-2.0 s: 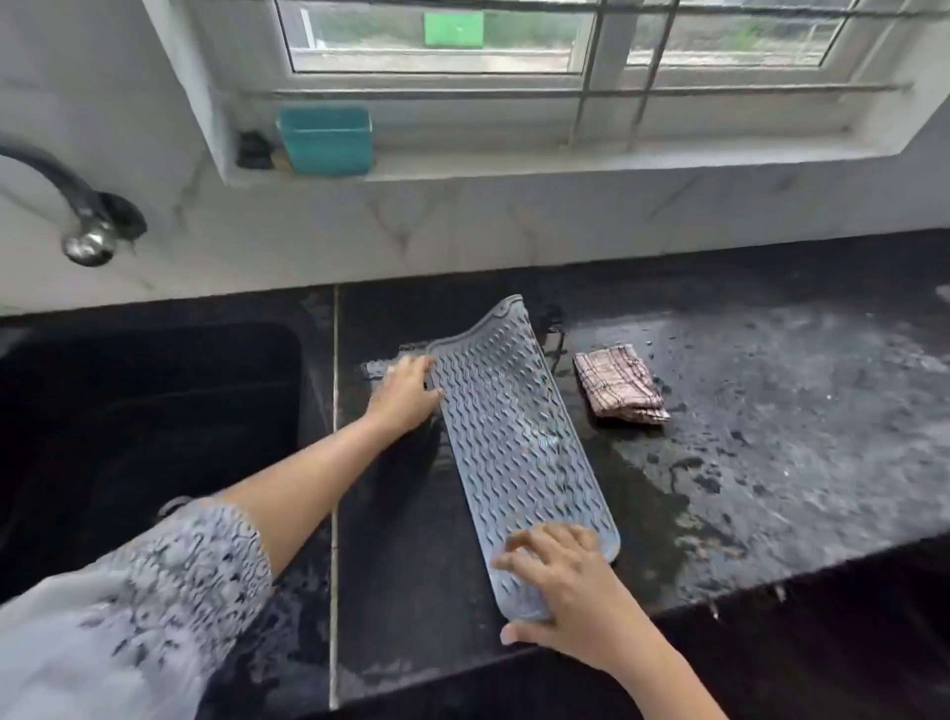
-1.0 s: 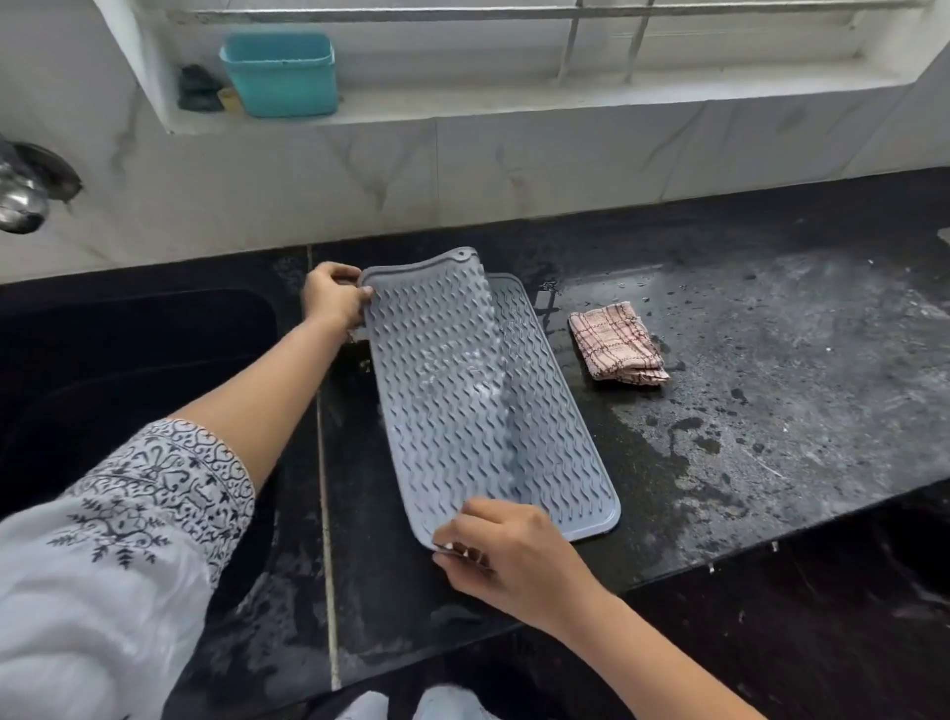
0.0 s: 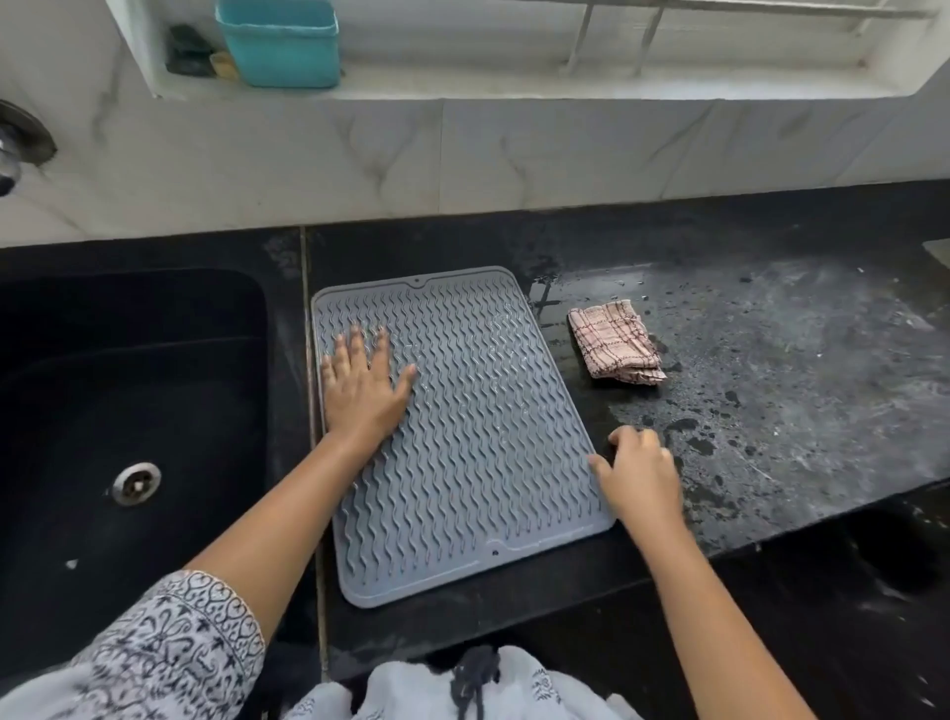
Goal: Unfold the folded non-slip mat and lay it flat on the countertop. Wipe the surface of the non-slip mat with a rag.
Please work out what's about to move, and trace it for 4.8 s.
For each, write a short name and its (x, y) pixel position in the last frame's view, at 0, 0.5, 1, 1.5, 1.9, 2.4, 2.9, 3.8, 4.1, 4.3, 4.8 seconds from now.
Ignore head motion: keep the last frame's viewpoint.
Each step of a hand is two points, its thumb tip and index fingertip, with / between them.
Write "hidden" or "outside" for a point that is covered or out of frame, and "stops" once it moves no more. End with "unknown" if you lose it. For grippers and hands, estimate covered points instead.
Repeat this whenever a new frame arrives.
pink checked rag: (616, 343) (616, 343) (616, 343) (593, 312) (513, 299) (516, 320) (509, 301) (508, 321) (513, 311) (502, 294) (522, 380)
left hand: (411, 364)/(376, 328) (414, 368)/(382, 330) (415, 366)/(383, 331) (457, 329)/(439, 296) (457, 327)/(439, 294) (456, 327)/(435, 291) (455, 327)/(435, 290) (455, 316)/(438, 282) stops
right hand: (591, 453)/(616, 436) (594, 499)/(607, 512) (609, 369)/(636, 351) (599, 314)/(595, 316) (474, 309)/(494, 284) (497, 329)/(500, 302) (490, 304)/(494, 286) (495, 348)/(499, 307) (512, 313)/(506, 307) (478, 303)/(488, 276) (523, 389)/(517, 378)

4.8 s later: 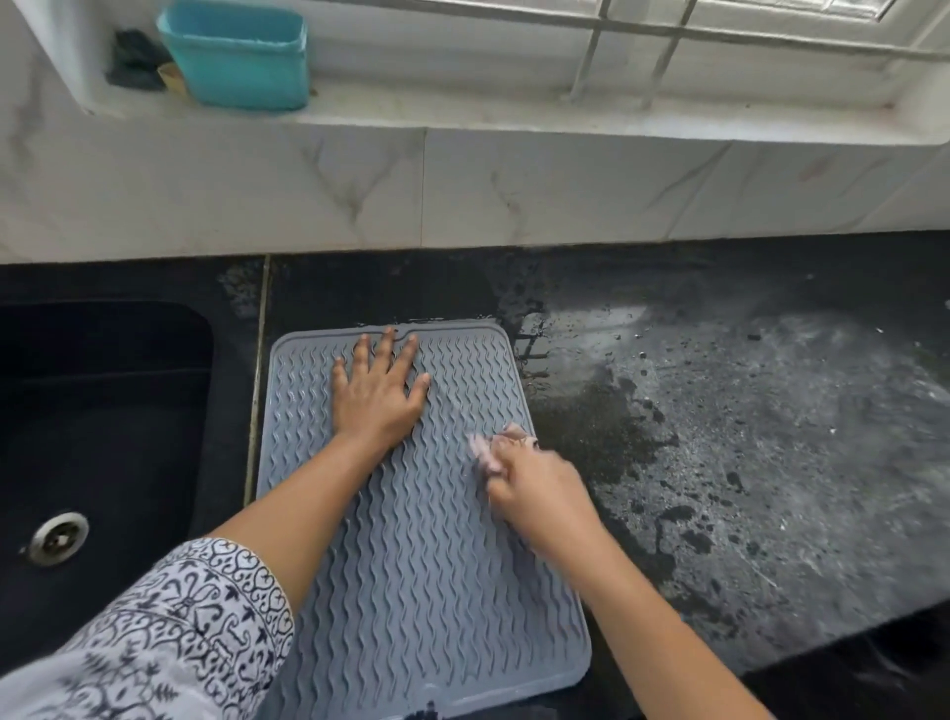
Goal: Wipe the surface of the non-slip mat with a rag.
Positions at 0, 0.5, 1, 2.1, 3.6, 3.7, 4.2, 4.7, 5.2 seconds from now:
pink checked rag: (496, 453) (487, 376) (499, 390) (497, 451) (505, 493) (511, 529) (513, 494) (519, 626) (518, 533)
left hand: (427, 371)/(409, 329) (436, 381)/(436, 340) (444, 378)/(448, 339) (469, 390)/(477, 352) (468, 391)/(473, 354) stops
right hand: (494, 471)/(489, 454) (461, 395)/(473, 357) (487, 409)/(494, 370) (470, 491)/(489, 434) (472, 538)/(494, 482) (475, 601)/(499, 532) (495, 510)/(509, 456) (489, 711)/(502, 626) (497, 593)/(508, 536)

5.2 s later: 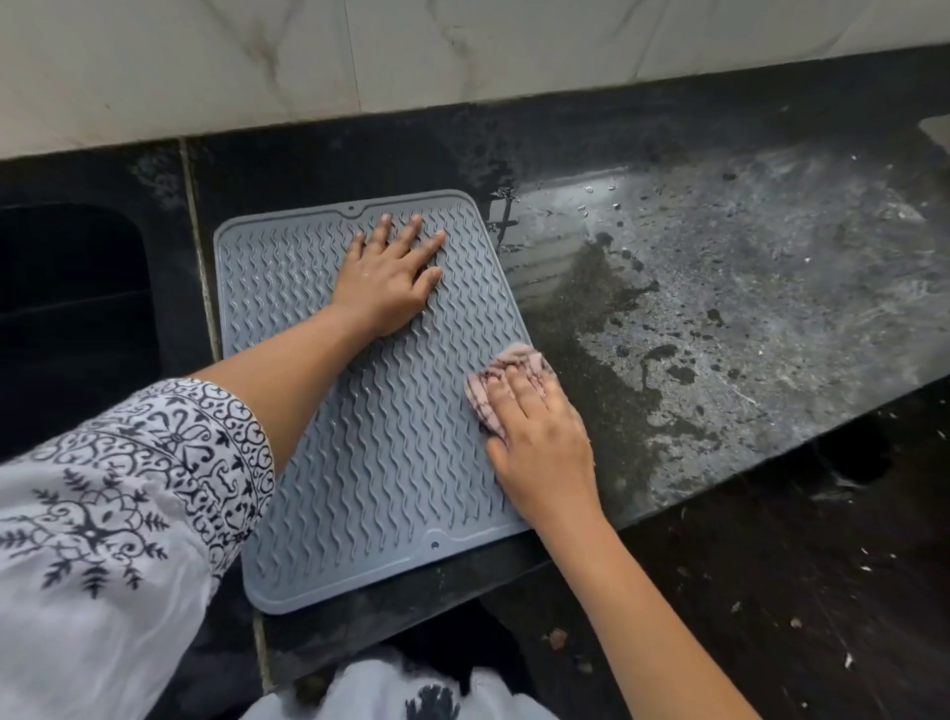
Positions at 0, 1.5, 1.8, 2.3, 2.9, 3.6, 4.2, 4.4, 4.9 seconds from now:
pink checked rag: (508, 383) (416, 317) (402, 227) (433, 332) (405, 259) (409, 267) (445, 373) (409, 278) (462, 436)
left hand: (437, 265)/(438, 226) (347, 253)/(336, 211) (343, 253)/(330, 211) (342, 252)/(327, 209) (351, 251)/(328, 208) stops
right hand: (494, 441)/(499, 392) (419, 332)/(414, 321) (385, 263)/(389, 226) (430, 382)/(427, 345) (387, 292)/(395, 247) (380, 300)/(398, 256) (442, 386)/(440, 341) (390, 303)/(404, 255) (447, 509)/(450, 454)

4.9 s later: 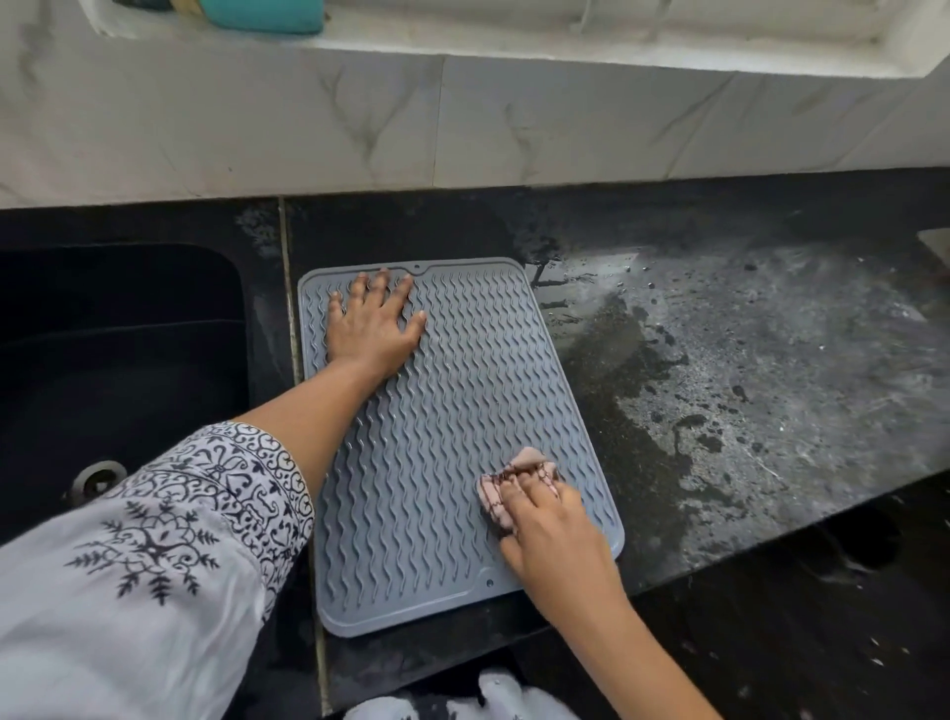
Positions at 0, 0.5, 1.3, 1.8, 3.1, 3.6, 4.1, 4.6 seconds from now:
pink checked rag: (515, 484) (474, 363) (477, 390) (520, 525) (544, 541) (599, 513) (587, 559) (538, 565)
right hand: (499, 552)/(501, 500) (454, 395)/(469, 353) (453, 427)/(471, 382) (524, 554)/(506, 521) (543, 609)/(541, 546) (593, 558)/(591, 507) (596, 620)/(581, 559) (536, 630)/(528, 574)

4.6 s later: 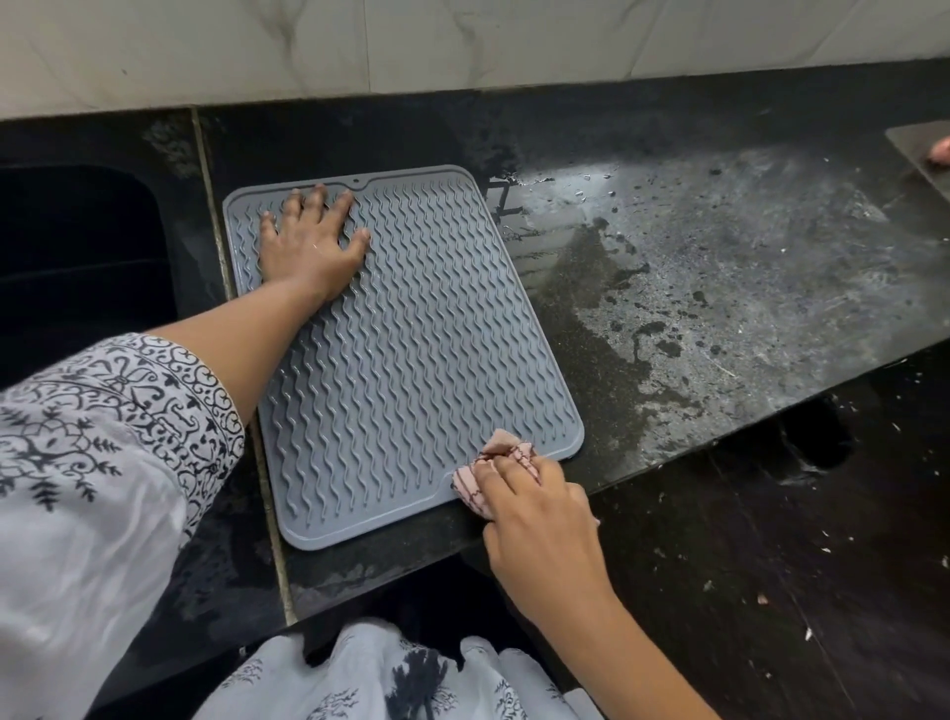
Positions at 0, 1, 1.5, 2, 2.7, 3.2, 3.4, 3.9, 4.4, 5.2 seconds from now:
grey ribbed non-slip mat: (390, 338) (408, 350) (405, 346) (408, 347) (408, 346) (409, 340) (409, 342) (406, 346) stops
pink checked rag: (496, 471) (352, 188) (348, 211) (335, 210) (367, 285) (338, 196) (346, 219) (332, 197) (368, 307) (339, 250)
left hand: (364, 229)/(341, 188) (266, 212)/(275, 187) (267, 213)/(275, 194) (267, 212)/(274, 194) (285, 208)/(283, 177) (284, 203)/(279, 177) (283, 208)/(280, 178) (276, 204)/(271, 180) (279, 205)/(270, 179) (290, 218)/(290, 185)
right hand: (495, 529)/(486, 479) (365, 163)/(331, 165) (294, 252)/(314, 190) (317, 247)/(329, 177) (354, 300)/(344, 245) (306, 218)/(316, 184) (321, 234)/(326, 195) (303, 208)/(302, 173) (349, 354)/(346, 292) (318, 279)/(314, 227)

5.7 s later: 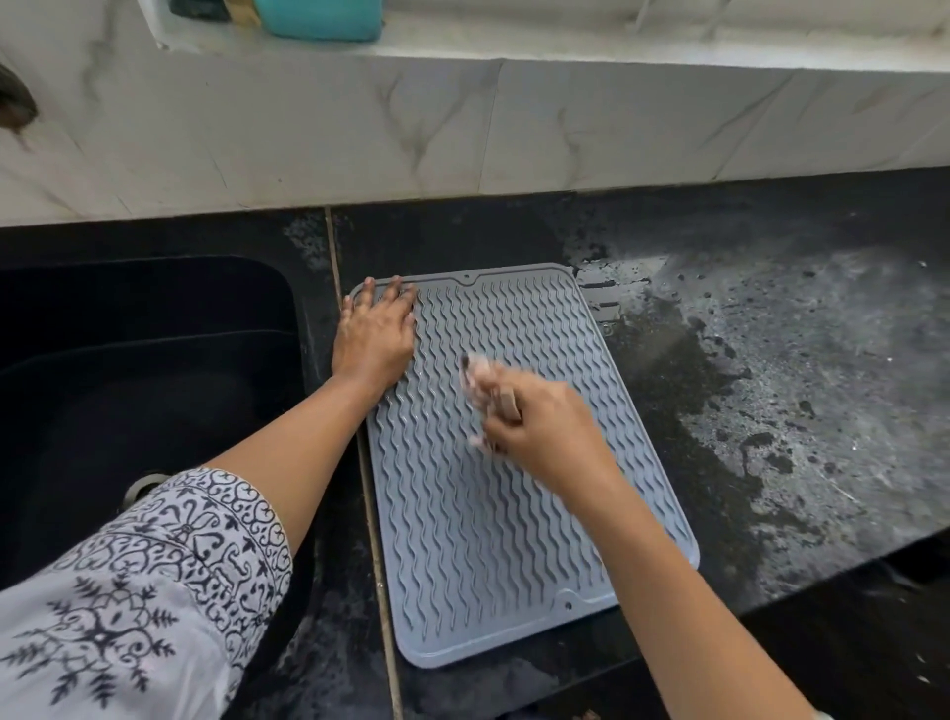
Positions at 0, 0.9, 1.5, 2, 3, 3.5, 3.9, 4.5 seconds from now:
pink checked rag: (490, 395) (516, 448) (535, 537) (520, 450) (528, 564) (492, 438) (547, 648) (507, 646)
left hand: (410, 309)/(407, 280) (418, 309)/(406, 280) (419, 310)/(406, 281) (419, 310)/(406, 281) (408, 390)/(390, 339) stops
right hand: (483, 407)/(480, 377) (504, 465)/(504, 421) (503, 615)/(509, 547) (494, 470)/(505, 417) (512, 615)/(503, 559) (474, 472)/(464, 415) outside/(519, 651) outside/(482, 674)

